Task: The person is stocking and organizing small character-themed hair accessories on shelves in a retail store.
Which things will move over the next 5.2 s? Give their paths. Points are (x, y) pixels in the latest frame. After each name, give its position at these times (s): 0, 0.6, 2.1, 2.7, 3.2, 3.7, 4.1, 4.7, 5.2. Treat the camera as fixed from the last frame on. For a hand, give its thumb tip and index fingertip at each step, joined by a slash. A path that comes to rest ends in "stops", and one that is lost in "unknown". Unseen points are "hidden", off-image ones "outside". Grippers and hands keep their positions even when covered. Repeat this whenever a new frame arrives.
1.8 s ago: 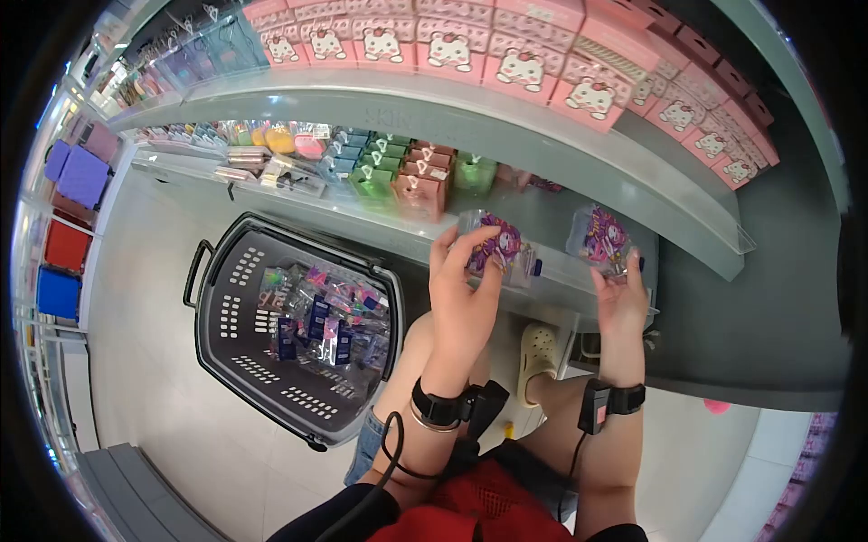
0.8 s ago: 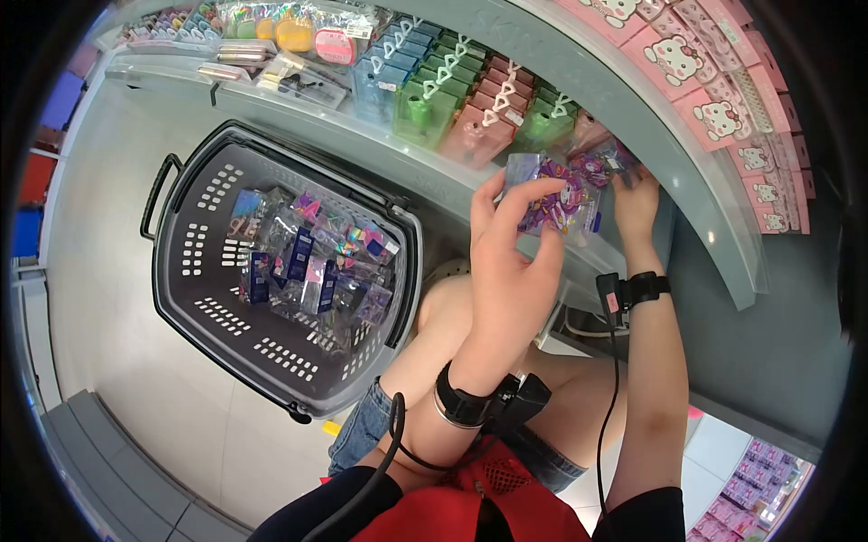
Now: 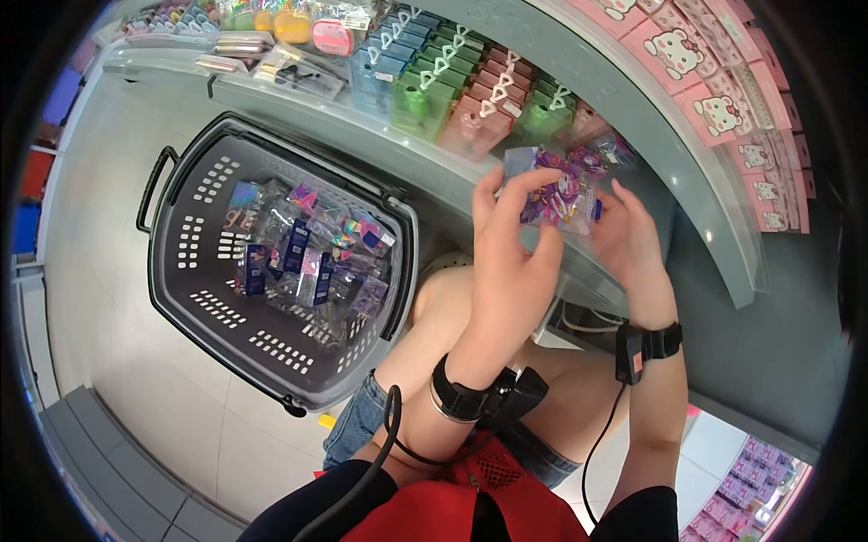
clear pack of pink-purple hair accessories: (555, 192) (597, 180) (601, 169) (598, 162) stops
clear hair accessory pack with navy label: (313, 278) (313, 278) (313, 278) (313, 278) (313, 278) (316, 269) (326, 272) (625, 235) (599, 199)
left hand: (548, 227)/(550, 173) (555, 221)/(525, 173) (559, 221)/(535, 179) (539, 212)/(524, 164) (309, 250)/(284, 241) (321, 286)/(305, 286) (336, 288)/(315, 299) (632, 214)/(596, 227) (596, 170)/(580, 164)
right hand: (608, 185)/(582, 183) (612, 191)/(625, 158) (615, 186)/(646, 159) (589, 229)/(587, 228) (609, 237)/(605, 237) (631, 305)/(637, 292) (653, 280)/(659, 278) (625, 258)/(662, 224) (611, 211)/(623, 193)

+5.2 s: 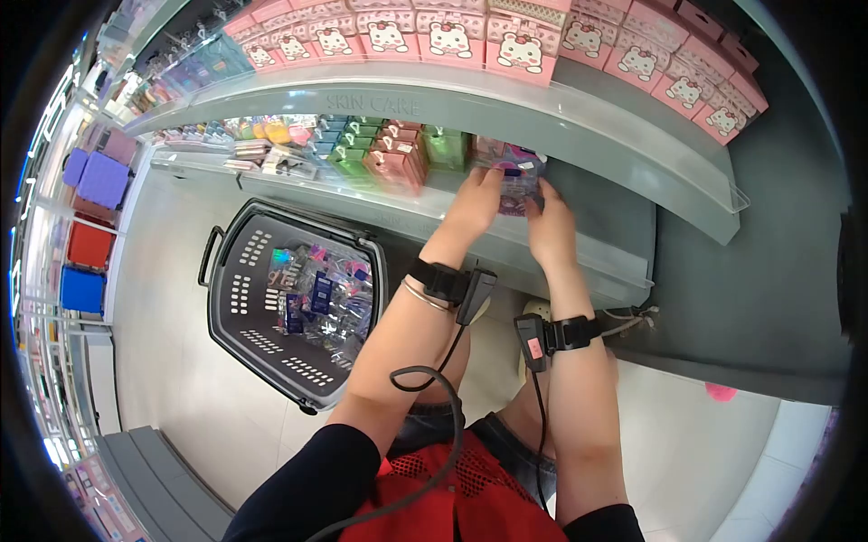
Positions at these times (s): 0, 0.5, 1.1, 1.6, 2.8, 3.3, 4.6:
left hand: (493, 164)/(494, 165) (500, 182)/(494, 160) (508, 185)/(495, 158) (506, 187)/(497, 160) (514, 189)/(489, 153) (508, 187)/(497, 157) (315, 240)/(313, 216)

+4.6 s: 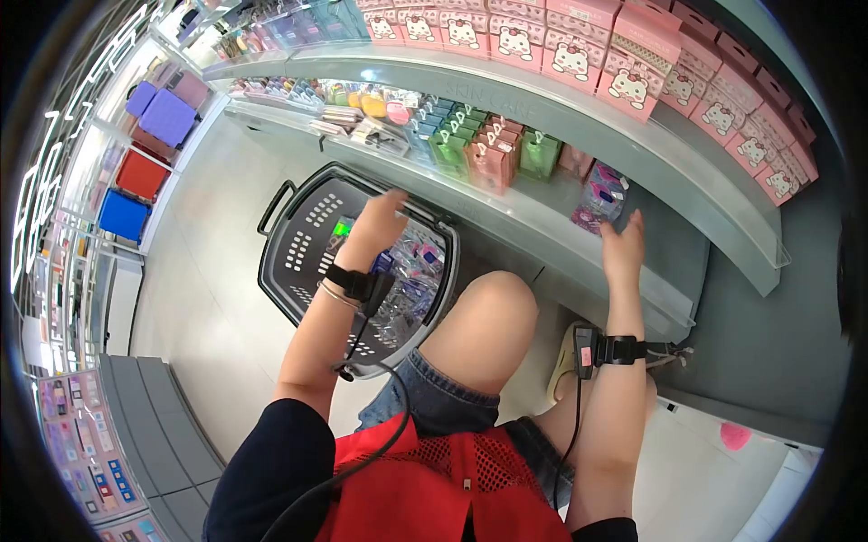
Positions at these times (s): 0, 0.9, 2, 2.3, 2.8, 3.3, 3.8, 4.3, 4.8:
clear pack of pink-purple hair accessories: (427, 256) (424, 272) (580, 207) (595, 214) (592, 221) stops
left hand: (402, 213)/(404, 190) (416, 274)/(426, 252) (561, 204)/(572, 174) (583, 207)/(596, 179) (581, 209)/(576, 176) (580, 219)/(576, 207) (583, 222)/(580, 205) (519, 206)/(517, 167) (388, 284)/(382, 266)

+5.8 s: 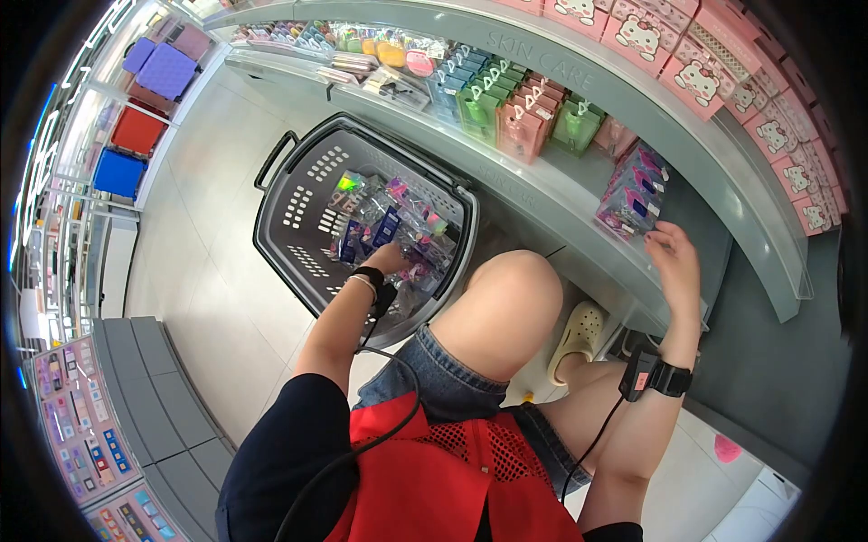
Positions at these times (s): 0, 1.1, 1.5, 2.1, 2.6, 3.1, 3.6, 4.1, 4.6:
left hand: (411, 265)/(399, 246) (416, 272)/(404, 255) (408, 274)/(408, 246) (421, 270)/(446, 231) (426, 275)/(430, 259) (428, 278)/(444, 245) (426, 278)/(440, 251) (427, 281)/(440, 258) (427, 285)/(440, 259)

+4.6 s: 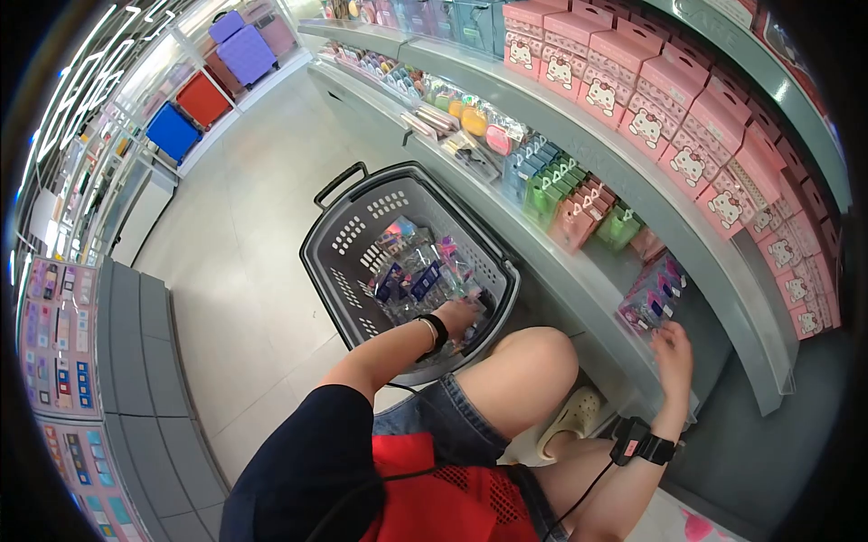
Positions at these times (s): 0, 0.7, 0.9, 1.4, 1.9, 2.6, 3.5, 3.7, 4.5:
clear purple character accessory pack: hidden hidden hidden hidden (478, 251) (674, 360) (662, 355) (683, 369) (684, 345)
clear purple unicorn accessory pack: hidden hidden hidden hidden (466, 271) (652, 372) (629, 368) (629, 364) (618, 330)
left hand: (453, 340)/(468, 319) (455, 337)/(464, 324) (454, 338)/(463, 325) (450, 338)/(464, 323) (459, 282)/(455, 256) (659, 372)/(661, 347) (626, 384)/(633, 358) (630, 376)/(629, 352) (612, 344)/(614, 318)
right hand: (656, 329)/(663, 321) (657, 329)/(663, 321) (656, 328)/(663, 321) (656, 329)/(663, 321) (661, 333)/(667, 328) (687, 347)/(677, 318) (689, 350)/(679, 344) (716, 367)/(696, 367) (703, 336)/(711, 347)

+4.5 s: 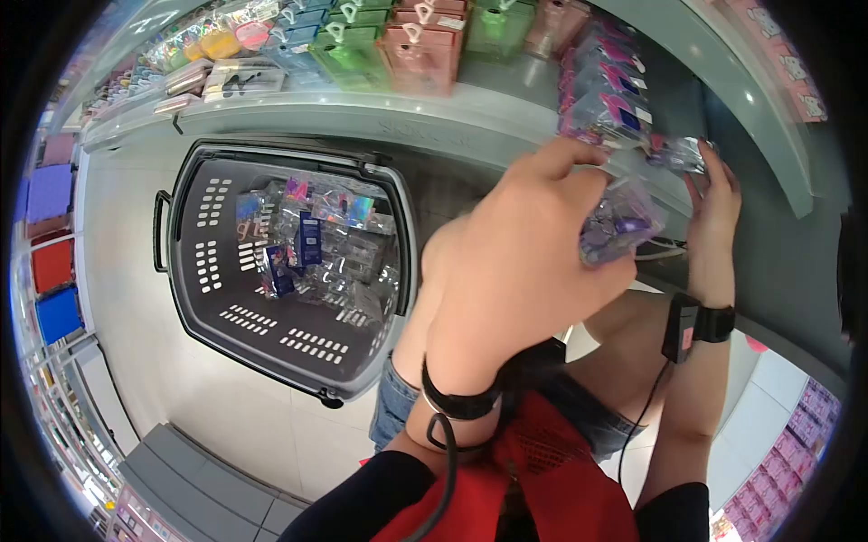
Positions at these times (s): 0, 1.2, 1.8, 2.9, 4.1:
clear purple character accessory pack: (679, 154) (688, 74) hidden (687, 63) (680, 47)
clear purple unicorn accessory pack: (620, 221) (648, 211) (646, 207) (661, 234) (656, 208)
left hand: (621, 254)/(602, 198) (617, 252)/(603, 215) (626, 256)/(607, 202) (630, 274)/(614, 218) (613, 252)/(610, 231)
right hand: (708, 142)/(713, 147) (675, 71)/(680, 42) (677, 55)/(678, 29) (677, 66)/(678, 38) (678, 53)/(675, 21)

